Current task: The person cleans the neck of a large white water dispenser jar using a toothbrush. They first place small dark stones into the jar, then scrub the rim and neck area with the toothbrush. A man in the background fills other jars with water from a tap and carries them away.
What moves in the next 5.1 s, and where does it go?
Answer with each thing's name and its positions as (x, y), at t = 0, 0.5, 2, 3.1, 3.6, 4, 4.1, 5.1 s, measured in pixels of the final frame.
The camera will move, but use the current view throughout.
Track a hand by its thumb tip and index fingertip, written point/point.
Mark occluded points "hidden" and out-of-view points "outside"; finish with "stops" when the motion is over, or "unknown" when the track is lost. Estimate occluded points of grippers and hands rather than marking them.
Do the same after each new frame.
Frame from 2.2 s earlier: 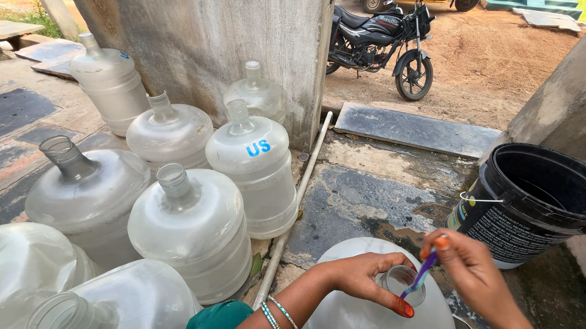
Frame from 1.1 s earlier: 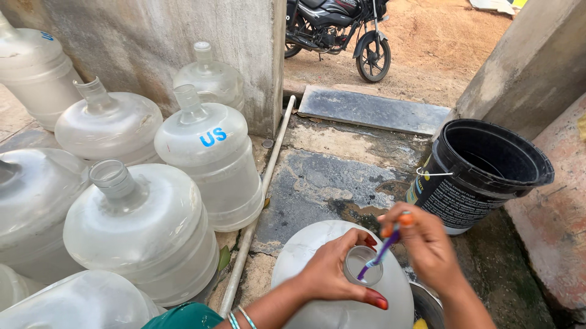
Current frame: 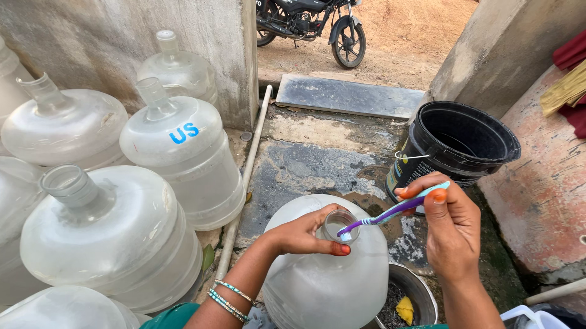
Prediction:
purple and teal toothbrush: (392, 212) (391, 212) (397, 220) (376, 240) (378, 240) (361, 243) (379, 249) (332, 246)
large translucent white water jar: (326, 267) (325, 265) (328, 264) (328, 269) (329, 271) (333, 274) (334, 275) (332, 286)
left hand: (346, 253)/(351, 223) (345, 249)/(350, 227) (345, 247)/(352, 222) (344, 266)/(359, 241) (341, 266)/(355, 243) (345, 271)/(356, 237) (346, 275)/(360, 244) (339, 278)/(348, 263)
right hand: (423, 193)/(400, 196) (417, 193)/(395, 200) (422, 202)/(402, 214) (393, 225)/(382, 241) (398, 230)/(385, 244) (348, 224)/(353, 237) (387, 238)/(378, 250) (332, 251)/(340, 251)

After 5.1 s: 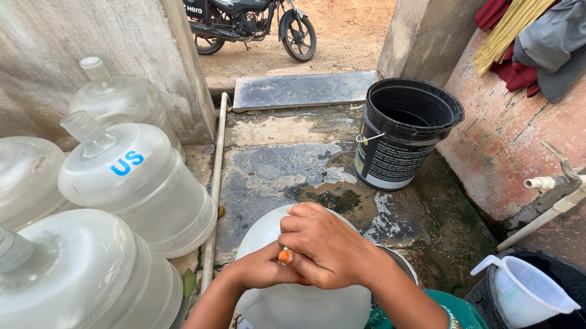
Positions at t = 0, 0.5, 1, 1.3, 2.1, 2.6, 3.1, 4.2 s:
purple and teal toothbrush: (286, 255) (274, 260) (278, 252) (277, 250) (300, 241) (303, 238) (282, 233) (294, 218)
large translucent white water jar: (304, 291) (300, 296) (299, 292) (299, 293) (296, 281) (294, 278) (300, 285) (284, 271)
left hand: (308, 281)/(317, 263) (303, 279)/(312, 261) (310, 284)/(316, 267) (309, 285)/(313, 272) (307, 274)/(320, 238) (305, 271)/(320, 226) (312, 276)/(322, 252) (301, 250)/(301, 213)
right hand: (284, 261)/(296, 257) (269, 267)/(290, 264) (276, 260)/(298, 257) (276, 258)/(294, 255) (288, 204)/(299, 224) (293, 197)/(303, 221) (283, 234)/(296, 240) (301, 188)/(300, 203)

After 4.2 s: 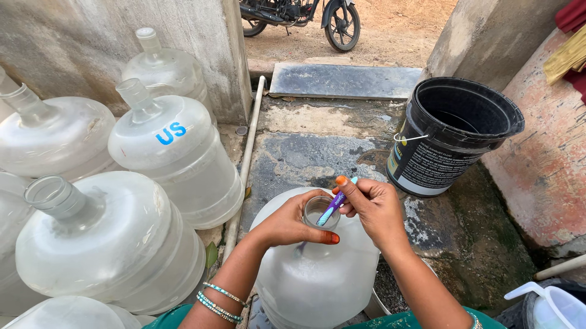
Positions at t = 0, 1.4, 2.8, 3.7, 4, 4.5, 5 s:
purple and teal toothbrush: (331, 210) (330, 208) (342, 203) (342, 204) (371, 190) (356, 194) (324, 214)
left hand: (335, 243)/(338, 206) (337, 244)/(339, 207) (336, 245)/(337, 212) (336, 246)/(338, 211) (336, 245)/(338, 212) (336, 246)/(337, 214) (335, 220)/(338, 219)
right hand: (343, 181)/(338, 196) (344, 198)/(336, 191) (365, 176)/(357, 183) (356, 180)/(351, 189) (396, 165)/(384, 168) (373, 175)/(363, 176) (337, 204)/(334, 193)

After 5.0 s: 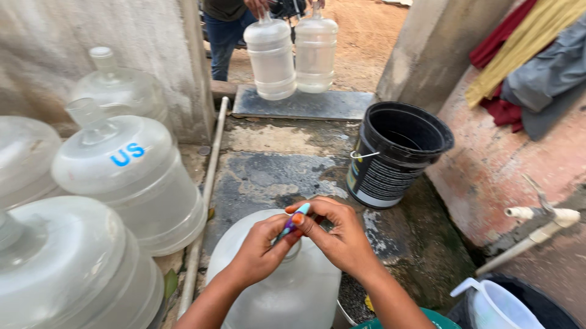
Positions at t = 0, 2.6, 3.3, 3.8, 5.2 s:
purple and teal toothbrush: (287, 228) (274, 225) (288, 233) (290, 234) (319, 220)
large translucent white water jar: (275, 281) (262, 225) (270, 260) (261, 249) (281, 249)
left hand: (299, 234)/(302, 233) (287, 227)/(290, 236) (306, 252)/(302, 219) (302, 245)/(291, 229) (305, 257)/(298, 232)
right hand: (299, 218)/(296, 208) (286, 158)/(273, 173) (289, 214)/(290, 213) (295, 212)/(291, 217) (339, 195)/(332, 199)

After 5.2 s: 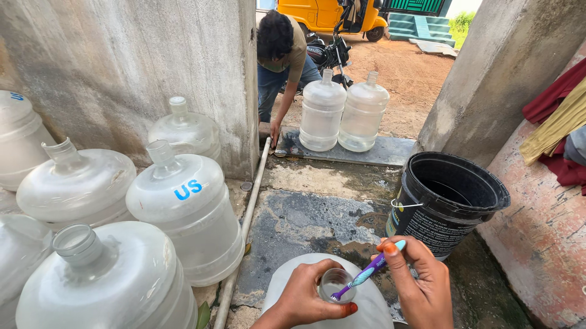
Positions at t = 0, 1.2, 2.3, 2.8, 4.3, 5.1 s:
purple and teal toothbrush: (368, 271) (361, 272) (351, 273) (348, 276) (339, 277) (375, 261)
right hand: (390, 247)/(382, 250) (379, 247)/(373, 254) (360, 252)/(358, 253) (355, 255)/(350, 257) (345, 256)/(343, 262) (403, 238)/(390, 240)

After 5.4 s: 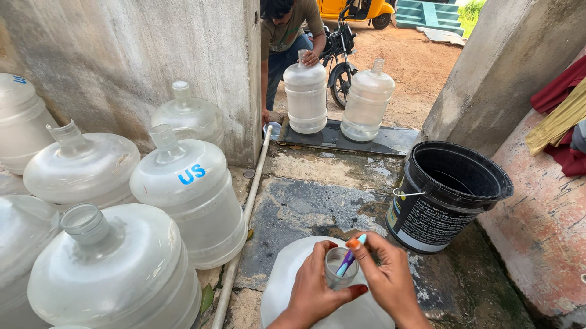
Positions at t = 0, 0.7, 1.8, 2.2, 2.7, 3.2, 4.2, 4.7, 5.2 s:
purple and teal toothbrush: (347, 262) (360, 256) (381, 248) (337, 261) (352, 259) (334, 260) (355, 259) (358, 265) (354, 277)
left hand: (361, 288)/(336, 249) (349, 288)/(340, 261) (363, 291)/(336, 259) (357, 281)/(344, 253) (352, 290)/(346, 263) (357, 297)/(353, 270) (356, 280)/(332, 252) (360, 300)/(340, 252) (344, 317)/(351, 266)
right hand: (358, 240)/(353, 242) (381, 235)/(370, 237) (409, 219)/(396, 224) (344, 247)/(340, 245) (363, 236)/(354, 244) (322, 246)/(329, 245) (383, 239)/(367, 243) (380, 238)/(363, 245) (376, 245)/(361, 257)

